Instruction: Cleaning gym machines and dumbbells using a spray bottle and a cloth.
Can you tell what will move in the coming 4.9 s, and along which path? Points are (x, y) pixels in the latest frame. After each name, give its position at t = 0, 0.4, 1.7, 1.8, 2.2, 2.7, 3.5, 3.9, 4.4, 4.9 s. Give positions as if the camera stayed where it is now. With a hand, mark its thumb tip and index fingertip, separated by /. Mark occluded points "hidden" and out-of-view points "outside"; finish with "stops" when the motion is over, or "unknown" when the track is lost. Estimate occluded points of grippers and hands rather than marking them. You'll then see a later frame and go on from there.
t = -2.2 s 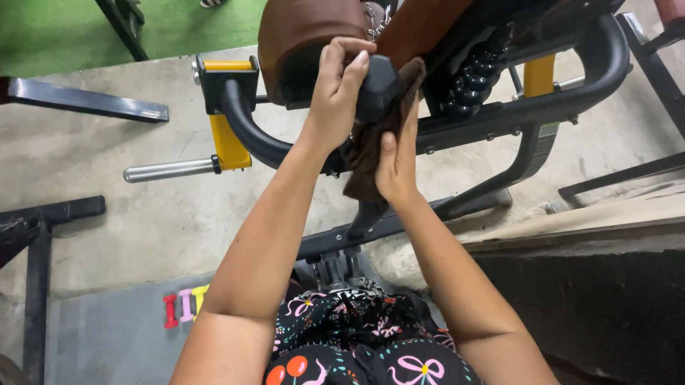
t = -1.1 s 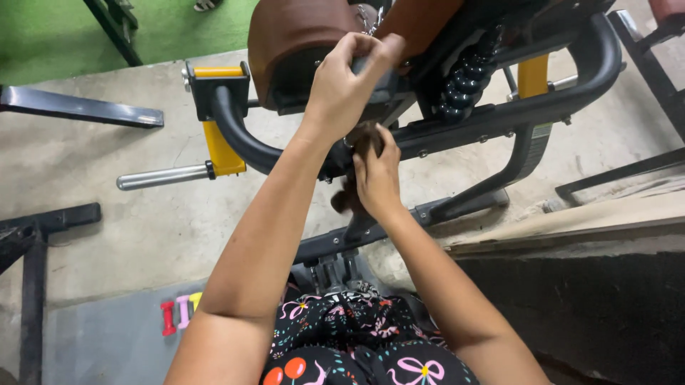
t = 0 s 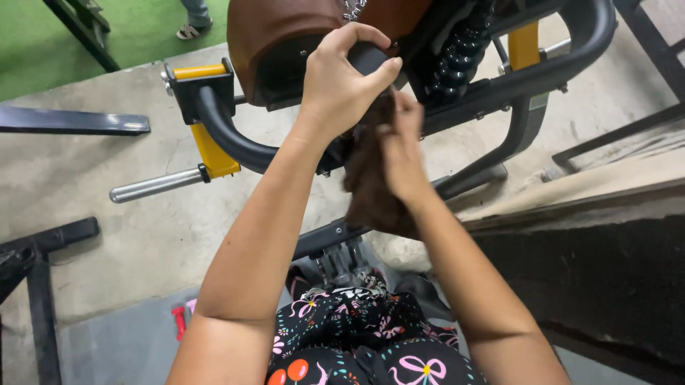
black hex dumbbell: (364, 77) (367, 78) hidden hidden (365, 91) (361, 102) (364, 79) (368, 80) (370, 81) (361, 67)
brown cloth: (372, 176) (360, 174) (352, 156) (362, 151) (391, 157) (359, 169) (349, 179) (376, 179) (363, 161) (346, 170)
left hand: (395, 63)/(381, 45) (395, 68)/(381, 49) (358, 47)/(364, 38) (354, 44)/(351, 28) (349, 49)/(369, 41) (356, 44)/(382, 50) (383, 74)/(371, 55) (386, 75)/(371, 56) (387, 76)/(374, 59) (381, 63)/(369, 48)
right hand: (382, 134)/(381, 98) (363, 171)/(360, 130) (378, 82)/(382, 54) (377, 62)/(383, 42) (397, 43)/(380, 49) (374, 108)/(360, 102) (344, 154)/(358, 118) (381, 145)/(381, 129) (365, 153)/(355, 124) (351, 178)/(362, 133)

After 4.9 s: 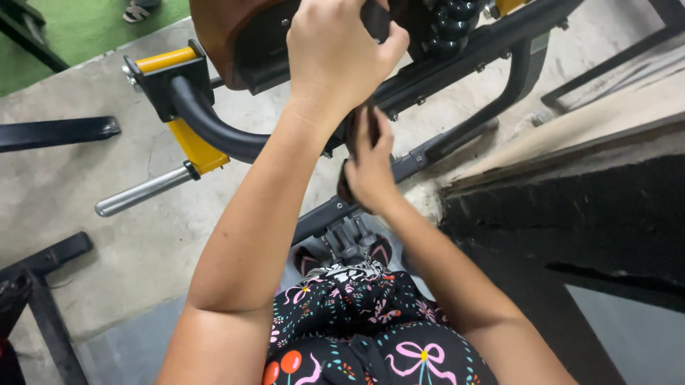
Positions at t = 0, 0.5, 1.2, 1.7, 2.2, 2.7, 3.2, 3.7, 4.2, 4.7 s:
black hex dumbbell: (371, 34) (384, 37) (402, 66) (406, 89) (380, 148) (466, 149) (477, 149) (455, 123) (423, 74) (434, 33)
brown cloth: (355, 150) (370, 158) (345, 201) (357, 199) (360, 156) (435, 160) (439, 176) (442, 192) (410, 159) (483, 95)
left hand: (395, 26)/(380, 9) (402, 29)/(377, 16) (418, 54)/(401, 35) (420, 76)/(407, 44) (423, 219)/(433, 188) (455, 191)/(457, 165) (516, 160)/(503, 138) (474, 138)/(473, 118) (446, 95)/(447, 77) (460, 59)/(465, 33)
right hand: (361, 157)/(369, 108) (358, 172)/(358, 141) (360, 136)/(388, 99) (368, 137)/(356, 131) (378, 173)/(366, 169) (439, 175)/(444, 147) (443, 183)/(447, 161) (433, 163)/(447, 126) (412, 147)/(438, 117) (497, 80)/(535, 56)

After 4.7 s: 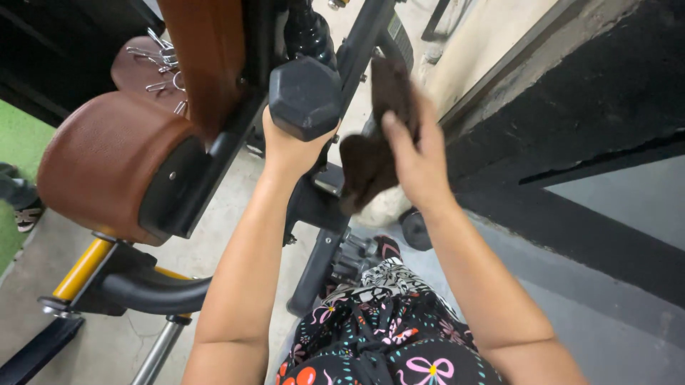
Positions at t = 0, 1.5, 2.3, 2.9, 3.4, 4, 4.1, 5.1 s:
black hex dumbbell: (304, 112) (326, 105) (345, 95) (327, 105) (308, 100) (303, 127) (302, 128) (317, 99)
brown cloth: (380, 139) (359, 159) (342, 141) (376, 153) (352, 161) (332, 151) (340, 145) (346, 200)
left hand: (341, 118)/(329, 97) (354, 99)/(343, 90) (338, 90)/(348, 93) (356, 114)/(344, 96) (343, 107)/(330, 85) (331, 127)/(321, 115) (328, 129)/(320, 109) (347, 71)/(295, 50)
right hand: (383, 123)/(398, 84) (360, 141)/(348, 122) (346, 146)/(317, 136) (401, 88)/(395, 55) (359, 117)/(359, 79) (288, 134)/(261, 87) (292, 134)/(268, 87) (323, 155)/(311, 125)

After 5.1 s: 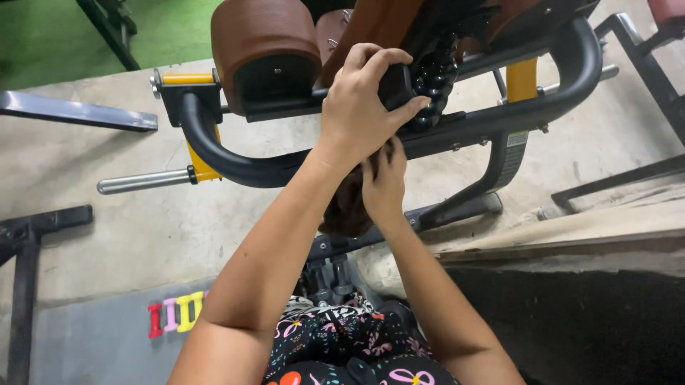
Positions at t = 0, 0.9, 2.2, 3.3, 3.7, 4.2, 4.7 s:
black hex dumbbell: (390, 102) (387, 103) (368, 102) (388, 111) (386, 100) (375, 97) (378, 103)
brown cloth: (351, 201) (365, 193) (372, 194) (379, 209) (380, 167) (384, 208) (368, 176)
left hand: (425, 104)/(405, 59) (413, 87)/(404, 59) (395, 88)/(386, 55) (411, 104)/(410, 75) (408, 91)/(406, 62) (399, 97)/(404, 64) (403, 101)/(407, 70)
right hand: (368, 157)/(382, 133) (367, 199)/(354, 166) (386, 179)/(392, 149) (391, 190)/(386, 147) (389, 166)/(376, 129) (393, 154)/(382, 114) (370, 179)/(379, 136)

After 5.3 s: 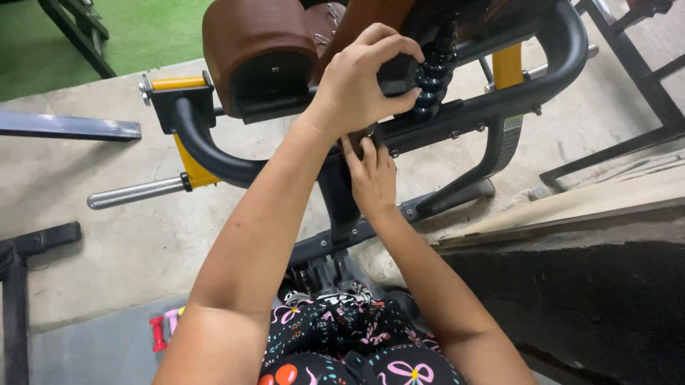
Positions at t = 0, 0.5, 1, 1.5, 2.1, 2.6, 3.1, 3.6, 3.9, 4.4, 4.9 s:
black hex dumbbell: (385, 96) (378, 90) (325, 109) (308, 127) (286, 156) (274, 263) (246, 349) outside outside outside outside
brown cloth: (362, 148) (384, 190) (399, 141) (396, 139) (396, 139) (396, 139) (396, 139) hidden hidden hidden hidden
left hand: (414, 92)/(418, 58) (405, 88)/(407, 52) (337, 107)/(331, 73) (300, 127)/(289, 94) (284, 161)/(262, 125) (255, 260)/(281, 241) (228, 340)/(248, 330) outside outside outside outside
right hand: (360, 161)/(346, 133) (395, 167)/(393, 147) (399, 137)/(399, 102) (350, 143)/(339, 116) (302, 169)/(301, 147) (275, 269)/(272, 270) (233, 352)/(243, 348) outside outside outside outside

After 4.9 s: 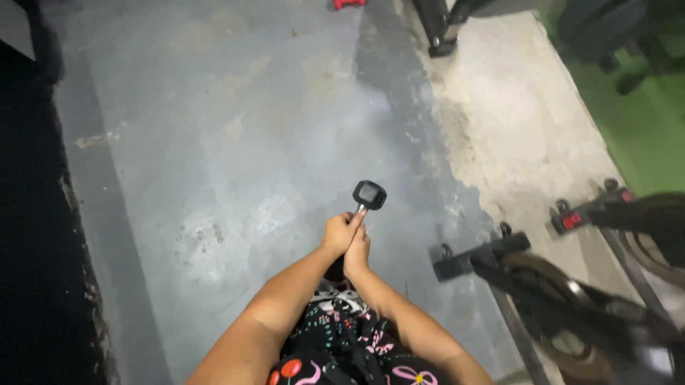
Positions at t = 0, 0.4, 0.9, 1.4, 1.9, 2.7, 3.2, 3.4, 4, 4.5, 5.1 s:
black hex dumbbell: (354, 227) (347, 195) (330, 128) (270, 82) (250, 18) outside outside outside outside outside outside
left hand: (362, 214)/(356, 224) (356, 180)/(350, 192) (340, 111)/(334, 126) (270, 60)/(273, 77) outside/(251, 17) outside outside outside outside outside outside
right hand: (363, 223)/(344, 224) (357, 189)/(340, 191) (340, 121)/(326, 128) (276, 73)/(268, 88) (253, 7)/(246, 25) outside outside outside outside outside outside

